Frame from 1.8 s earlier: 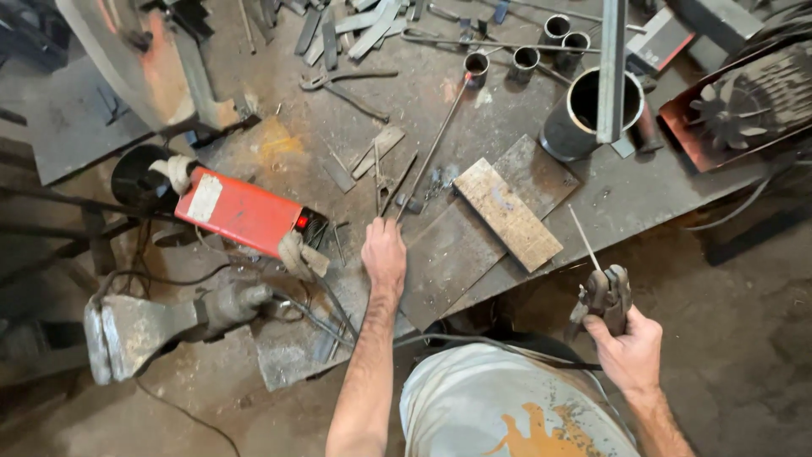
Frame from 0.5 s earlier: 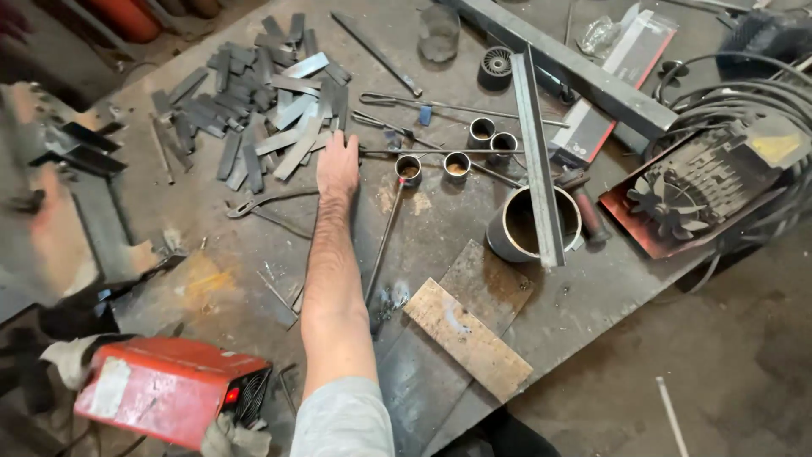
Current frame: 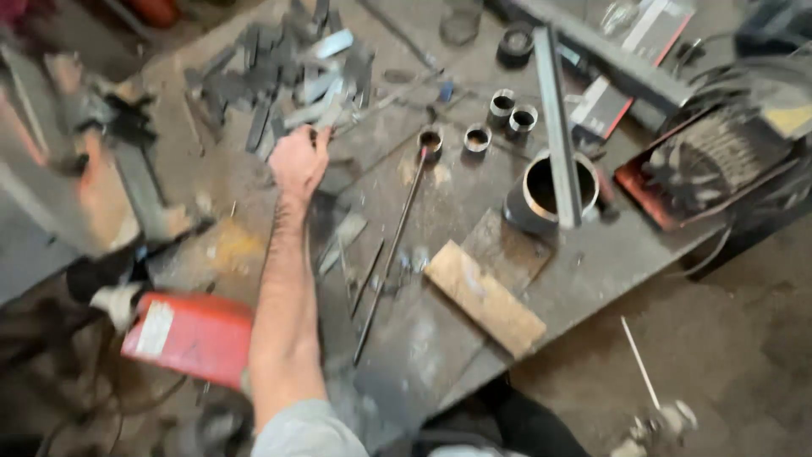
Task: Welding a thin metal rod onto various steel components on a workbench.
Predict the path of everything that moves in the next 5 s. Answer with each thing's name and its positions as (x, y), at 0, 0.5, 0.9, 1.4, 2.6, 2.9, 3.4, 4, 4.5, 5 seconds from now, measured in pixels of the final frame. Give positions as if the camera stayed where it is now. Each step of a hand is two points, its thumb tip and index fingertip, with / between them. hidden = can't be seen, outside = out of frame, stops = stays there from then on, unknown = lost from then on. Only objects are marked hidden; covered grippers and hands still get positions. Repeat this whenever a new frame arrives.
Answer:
welding electrode holder with electrode: hidden (639, 440) (636, 450) (656, 444) outside outside outside outside outside outside
thin steel rod: (368, 112) (386, 409) (447, 344) (449, 342) hidden hidden (463, 366) (463, 366) (463, 366) (444, 363)
small steel pipe cup: (476, 141) (476, 141) (476, 141) (476, 141) (518, 251) (527, 270) (506, 269) (530, 243) stops
left hand: (334, 134)/(319, 139) (384, 418)/(377, 417) (396, 413)/(382, 412) (404, 406)/(389, 407) (527, 274)/(516, 231) (542, 289)/(527, 250) (531, 285)/(505, 255) (536, 256)/(525, 224) (519, 286)/(488, 243) (420, 381)/(423, 353)

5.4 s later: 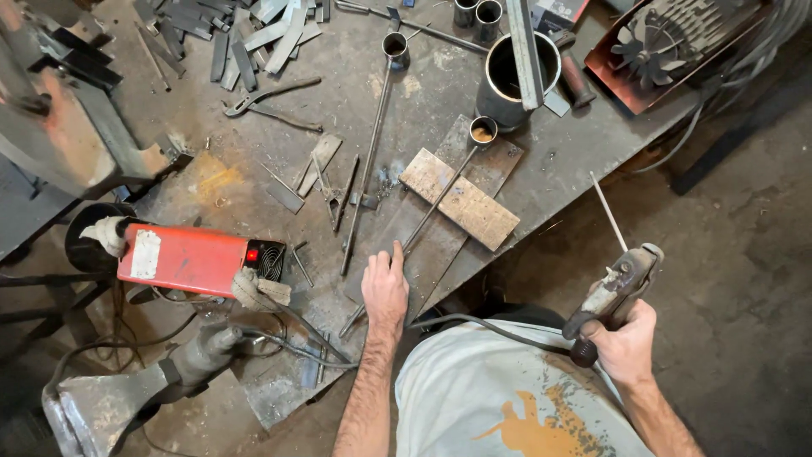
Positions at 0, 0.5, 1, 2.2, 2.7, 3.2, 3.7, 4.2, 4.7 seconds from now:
welding electrode holder with electrode: (615, 294) (605, 294) (603, 293) (599, 285) (599, 281) (582, 258) (549, 235) (542, 226) (541, 220)
left hand: (396, 273)/(395, 242) (398, 275)/(394, 241) (398, 273)/(395, 240) (407, 255)/(408, 225) (408, 256)/(409, 224) (410, 256)/(410, 223) stops
right hand: (587, 332)/(588, 304) (571, 330)/(577, 312) (571, 328)/(574, 311) (560, 317)/(568, 310) (561, 310)/(571, 303) (555, 279)/(567, 269) (536, 254)/(548, 237) (529, 245)/(543, 229) (527, 239)/(542, 224)

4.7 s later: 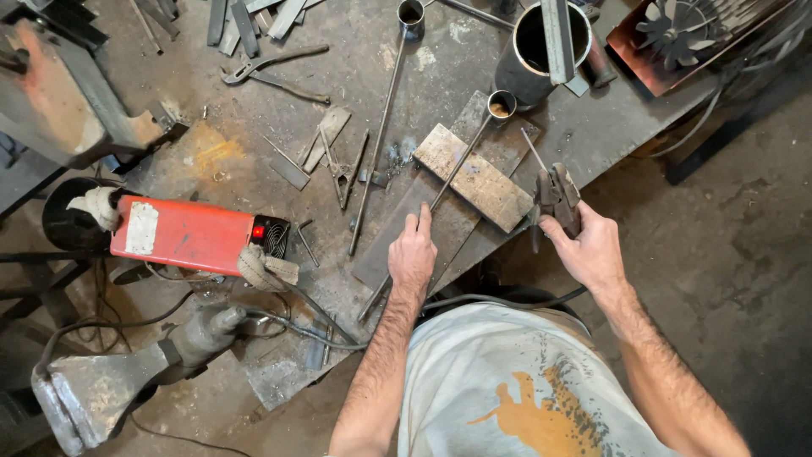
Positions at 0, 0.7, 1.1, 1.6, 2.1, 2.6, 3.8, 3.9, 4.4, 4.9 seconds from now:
welding electrode holder with electrode: (558, 203) (577, 211) (581, 221) (576, 223) (578, 199) (603, 206) (643, 230) (645, 232) (641, 227) (631, 231)
flat wooden block: (473, 178) (473, 178) (481, 177) (484, 179) (481, 166) (484, 164) stops
left hand: (424, 237)/(423, 204) (425, 230)/(422, 205) (493, 197)/(445, 133) (450, 151)/(431, 136) (444, 140)/(426, 134) (452, 133)/(430, 124) (500, 148)/(468, 125) (468, 179)/(443, 166) (445, 220)/(445, 193) (448, 219)/(447, 193)
right hand: (543, 222)/(558, 208) (559, 231)/(572, 216) (548, 253)/(572, 229) (542, 251)/(556, 235) (561, 215)/(560, 212) (585, 219)/(581, 217) (625, 238)/(616, 231) (627, 241)/(618, 233) (625, 242)/(615, 233) (623, 245)/(609, 242)

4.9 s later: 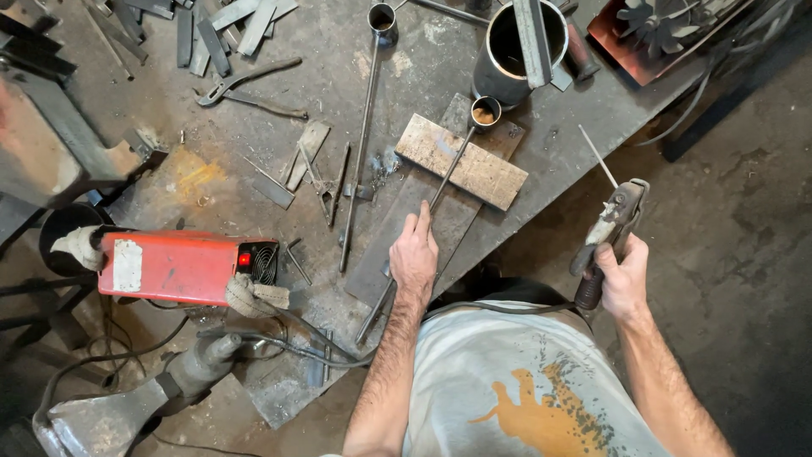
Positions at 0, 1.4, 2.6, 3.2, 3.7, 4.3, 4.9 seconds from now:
welding electrode holder with electrode: (612, 232) (545, 211) (510, 197) (505, 193) (506, 190) stops
right hand: (603, 249)/(591, 243) (536, 231)/(547, 210) (497, 213)/(528, 204) (495, 211)/(526, 200) stops

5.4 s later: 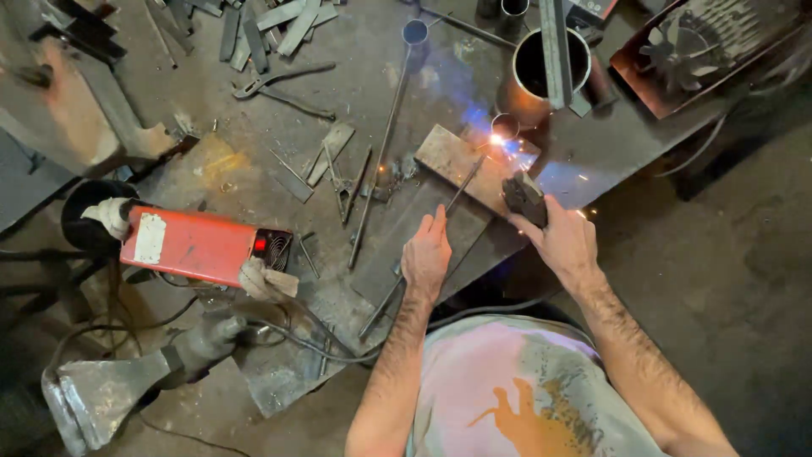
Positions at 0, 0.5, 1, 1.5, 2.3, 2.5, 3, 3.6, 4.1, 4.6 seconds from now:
welding electrode holder with electrode: (524, 201) (527, 210) (526, 218) (530, 202) (521, 200) (521, 199) (520, 197) (537, 202) (526, 201) (523, 200)
right hand: (511, 218)/(542, 208) (512, 224)/(539, 209) (512, 237)/(541, 226) (515, 220)/(546, 218) (508, 218)/(539, 215) (508, 218)/(541, 209) (506, 217)/(537, 208) (521, 219)/(548, 214) (513, 217)/(540, 213) (509, 217)/(535, 210)

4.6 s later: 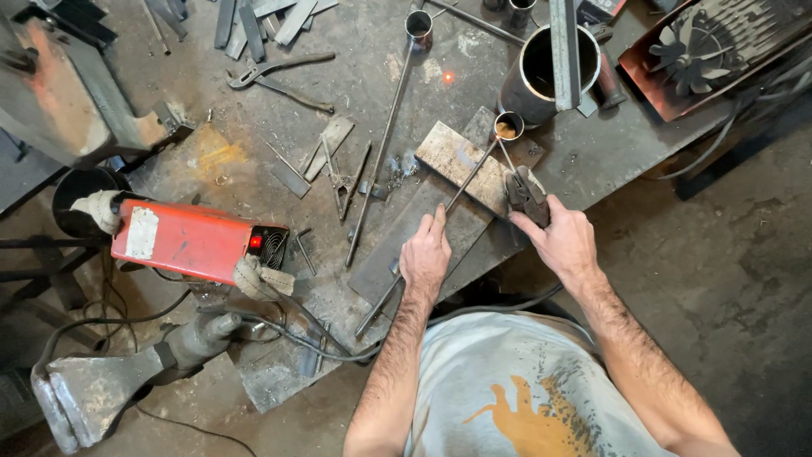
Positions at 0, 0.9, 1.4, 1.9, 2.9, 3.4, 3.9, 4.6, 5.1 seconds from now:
welding electrode holder with electrode: (527, 199) (538, 217) (554, 246) (573, 261) (611, 291) (613, 294) (612, 293) (591, 248) (529, 210)
right hand: (512, 216)/(538, 210) (523, 234)/(544, 218) (541, 262)/(553, 244) (562, 277)/(565, 266) (605, 307)/(592, 303) (608, 308)/(595, 304) (606, 308)/(593, 306) (578, 265)/(585, 249) (515, 231)/(548, 222)

